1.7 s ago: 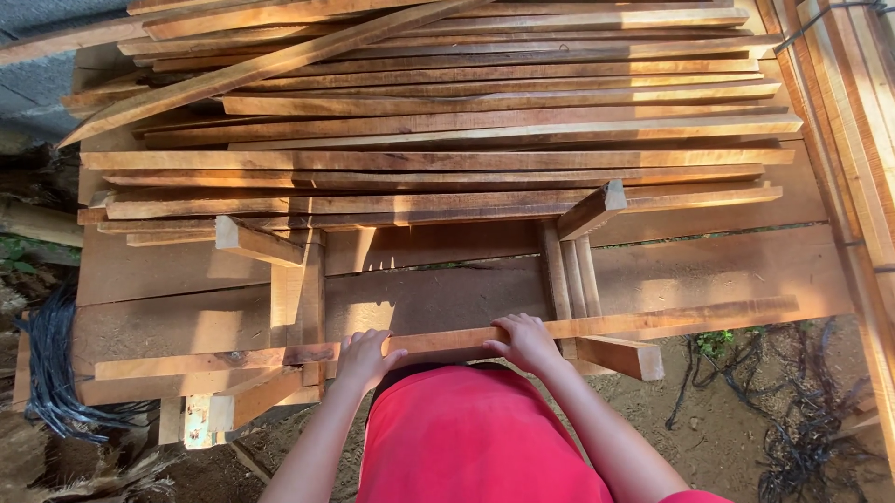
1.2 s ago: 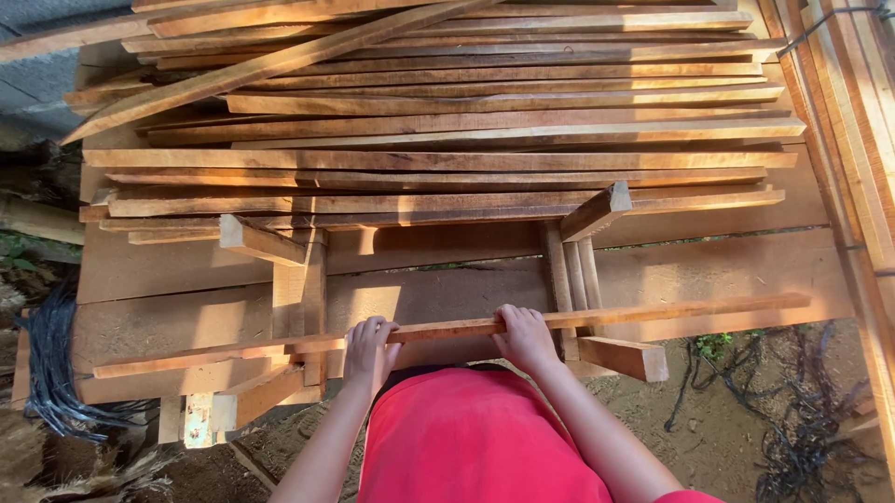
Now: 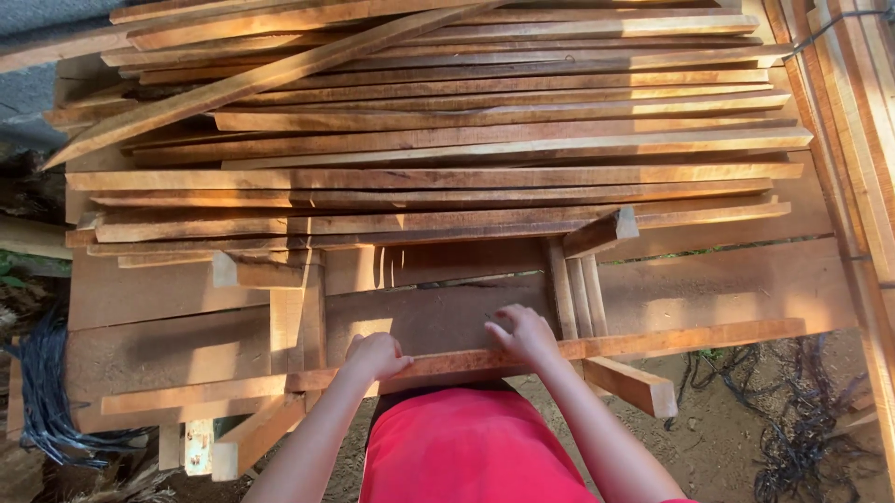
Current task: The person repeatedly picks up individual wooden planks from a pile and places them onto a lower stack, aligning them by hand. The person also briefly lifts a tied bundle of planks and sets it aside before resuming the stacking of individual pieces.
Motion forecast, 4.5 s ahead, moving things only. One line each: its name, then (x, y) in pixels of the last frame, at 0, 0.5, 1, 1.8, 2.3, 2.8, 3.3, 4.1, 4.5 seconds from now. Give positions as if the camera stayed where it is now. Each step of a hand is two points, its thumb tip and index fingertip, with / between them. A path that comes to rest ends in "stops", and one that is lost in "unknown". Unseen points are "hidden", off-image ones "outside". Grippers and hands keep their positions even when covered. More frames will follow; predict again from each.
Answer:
wooden plank with dark bark edge: (442, 221) (441, 223) (436, 233) (439, 189) (441, 299) (435, 287) (449, 293) (453, 353) (453, 355)
left hand: (407, 355)/(400, 358) (383, 255)/(370, 219) (381, 253)/(376, 233) (364, 207)/(353, 171) (361, 335)/(357, 302) (388, 308)/(389, 283) (407, 314)/(396, 287) (415, 380)/(402, 353) (416, 382)/(411, 352)
right hand: (490, 327)/(497, 316) (476, 250)/(488, 210) (479, 249)/(488, 222) (499, 214)/(507, 179) (501, 315)/(500, 279) (482, 299)/(483, 274) (473, 302)/(484, 281) (474, 354)/(490, 350) (470, 360)/(493, 355)

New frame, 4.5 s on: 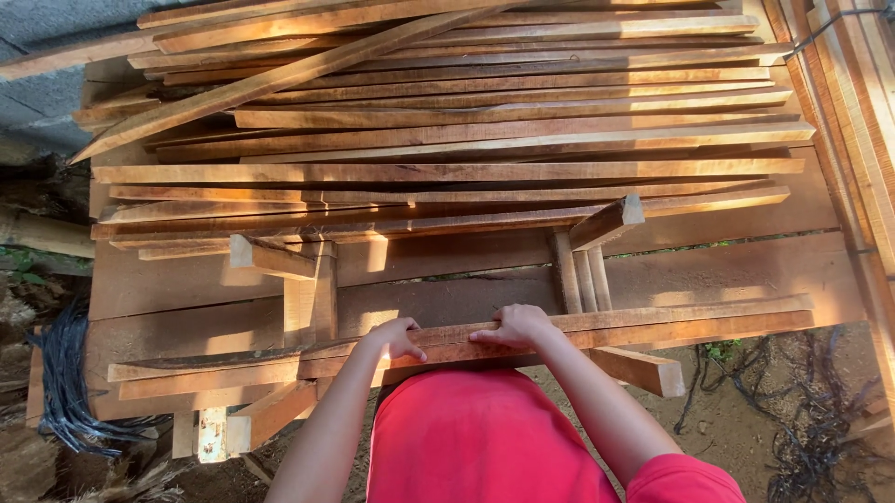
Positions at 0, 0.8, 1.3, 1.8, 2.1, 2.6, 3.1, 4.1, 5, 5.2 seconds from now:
tan wooden plank: (447, 224) (447, 224) (448, 223) (442, 212) (444, 200) (443, 271) (440, 271) (453, 304) (454, 322) (453, 325)
left hand: (422, 361)/(417, 334) (423, 358)/(415, 336) (392, 246)/(386, 218) (379, 224)/(374, 205) (372, 223)/(367, 198) (390, 295)/(382, 266) (406, 290)/(407, 267) (424, 343)/(412, 302) (425, 344)/(413, 313) (426, 343)/(411, 314)
right hand: (475, 337)/(498, 334) (477, 319)/(495, 318) (489, 240)/(496, 209) (505, 218)/(506, 199) (523, 214)/(521, 183) (492, 280)/(507, 253) (485, 280)/(491, 257) (474, 315)/(494, 301) (477, 323)/(487, 308) (477, 323)/(487, 308)

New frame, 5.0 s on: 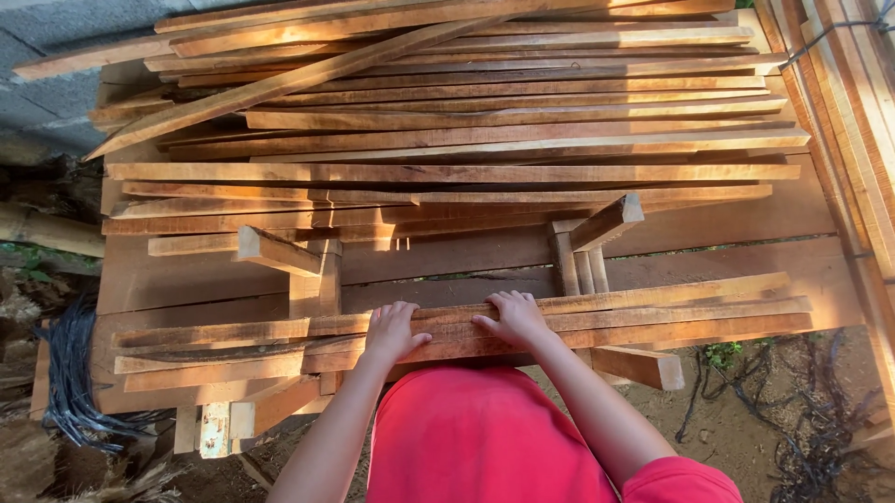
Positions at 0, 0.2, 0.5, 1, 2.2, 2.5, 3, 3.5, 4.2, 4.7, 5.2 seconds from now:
long orange wooden plank: (441, 214) (441, 214) (441, 214) (441, 214) (441, 214) (441, 214) (443, 214) (441, 214) (444, 220) (448, 190) (457, 256)
left hand: (425, 340)/(414, 310) (426, 339)/(412, 312) (427, 340)/(411, 313) (425, 341)/(412, 315) (392, 230)/(385, 200) (394, 219)/(392, 211) (404, 246)/(399, 219) (403, 238)/(400, 220) (399, 241)/(401, 221) (385, 207)/(387, 177) (390, 277)/(392, 246)
right hand: (477, 318)/(487, 305) (477, 319)/(487, 305) (475, 319)/(486, 306) (476, 320)/(486, 307) (480, 220)/(490, 192) (485, 222)/(489, 207) (497, 242)/(500, 212) (492, 244)/(494, 209) (498, 234)/(498, 207) (505, 213)/(508, 180) (532, 276)/(529, 237)

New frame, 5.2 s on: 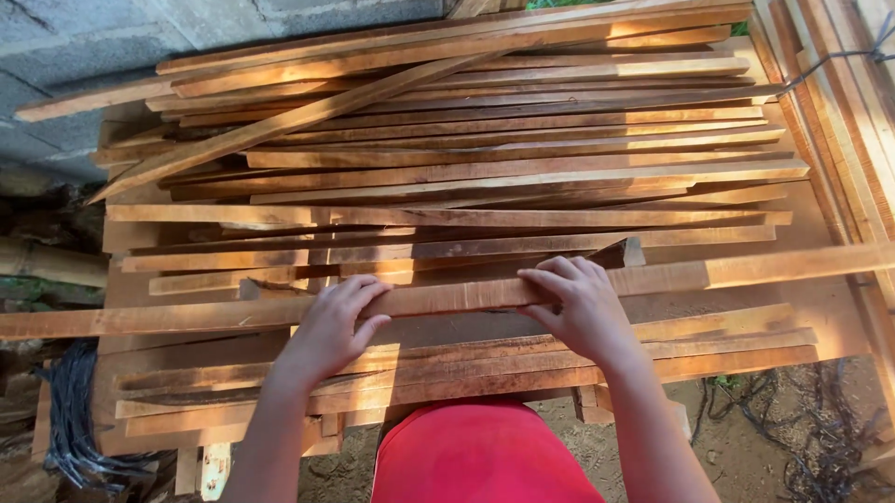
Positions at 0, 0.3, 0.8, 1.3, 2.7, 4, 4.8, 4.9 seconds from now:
tan wooden plank: (457, 354) (457, 354) (457, 354) (457, 354) (457, 354) (453, 345) (449, 335) (449, 335)
long orange wooden plank: (450, 298) (446, 304) (447, 304) (444, 312) (445, 335) (450, 327) (445, 303) (445, 303)
left hand: (385, 317)/(387, 285) (389, 329)/(390, 296) (402, 325)/(404, 304) (429, 335)/(404, 292) (409, 406)/(416, 345) (408, 404)/(413, 352) (421, 404)/(415, 352) (411, 402)/(413, 353)
right hand: (526, 312)/(522, 273) (520, 321)/(516, 287) (495, 312)/(494, 286) (469, 299)/(479, 294) (464, 340)/(479, 325) (466, 351)/(479, 325) (478, 373)/(483, 350) (479, 388)/(484, 350)

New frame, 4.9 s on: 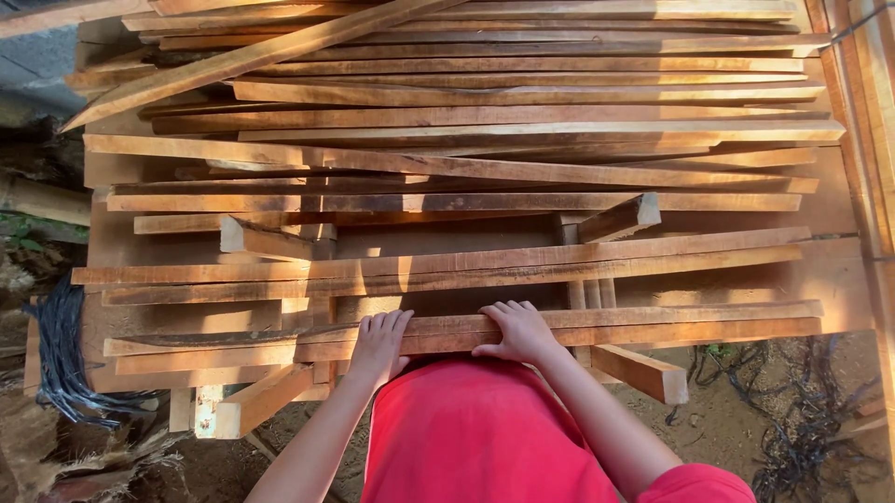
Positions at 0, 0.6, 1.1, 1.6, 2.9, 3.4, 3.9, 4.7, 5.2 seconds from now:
reddish wooden plank: (464, 342) (462, 344) (467, 345) (467, 342) (462, 292) (459, 274) stops
wooden plank with dark bark edge: (457, 326) (455, 327) (460, 328) (460, 325) (456, 278) (452, 260) stops
tan wooden plank: (454, 281) (454, 281) (454, 281) (454, 281) (454, 281) (454, 281) (449, 325) (462, 351) (458, 345)
long orange wooden plank: (446, 263) (446, 263) (447, 271) (447, 286) (447, 286) (447, 286) (441, 306) (452, 305) (450, 301)
left hand: (405, 360)/(409, 311) (407, 361)/(407, 311) (410, 362)/(411, 316) (416, 361)/(413, 312) (416, 308)/(409, 274) (418, 292)/(408, 248) (397, 322)/(413, 291) (410, 357)/(419, 333) (420, 349)/(410, 332)
right hand: (476, 350)/(482, 312) (482, 360)/(478, 309) (463, 290)/(475, 250) (463, 308)/(471, 269) (478, 310)/(479, 267) (475, 287)/(477, 244) (482, 334)/(478, 289) (474, 313)/(488, 291) (486, 347)/(500, 332)

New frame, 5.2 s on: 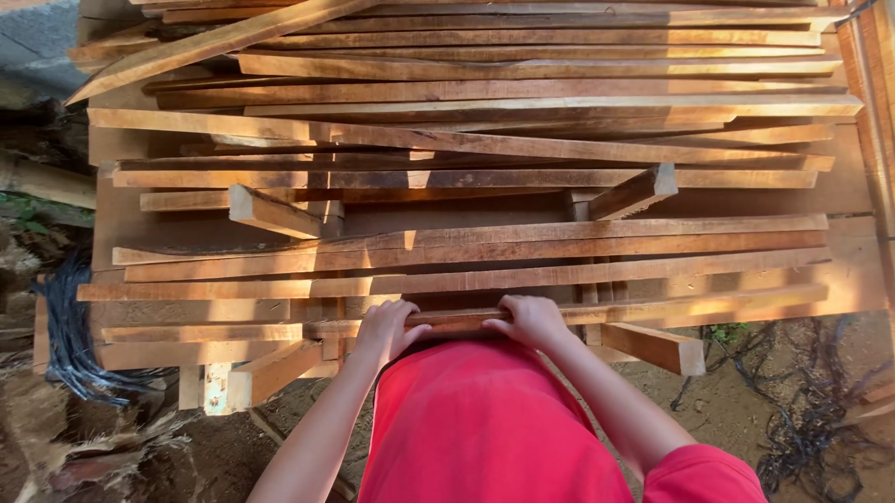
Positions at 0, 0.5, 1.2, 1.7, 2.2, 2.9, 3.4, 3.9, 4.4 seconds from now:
reddish wooden plank: (468, 253) (468, 253) (468, 253) (468, 253) (468, 253) (468, 253) (468, 253) (466, 264) (456, 271)
wooden plank with dark bark edge: (461, 236) (461, 236) (461, 236) (461, 236) (461, 236) (461, 236) (461, 236) (459, 249) (449, 256)
long orange wooden plank: (454, 281) (454, 281) (448, 299) (450, 302) (450, 295) (451, 306) stops
left hand: (423, 332)/(414, 316) (421, 336)/(414, 326) (413, 305)/(399, 289) (420, 312)/(409, 298) (425, 308)/(414, 289) (433, 333)/(411, 296) (430, 341)/(413, 296) (435, 348)/(413, 265) (431, 354)/(413, 272)
right hand: (490, 328)/(503, 313) (485, 333)/(493, 313) (490, 299)/(497, 286) (492, 309)/(506, 290) (481, 311)/(489, 285) (463, 310)/(496, 302) (487, 276)/(499, 247) (492, 280)/(502, 252) (485, 276)/(502, 257)

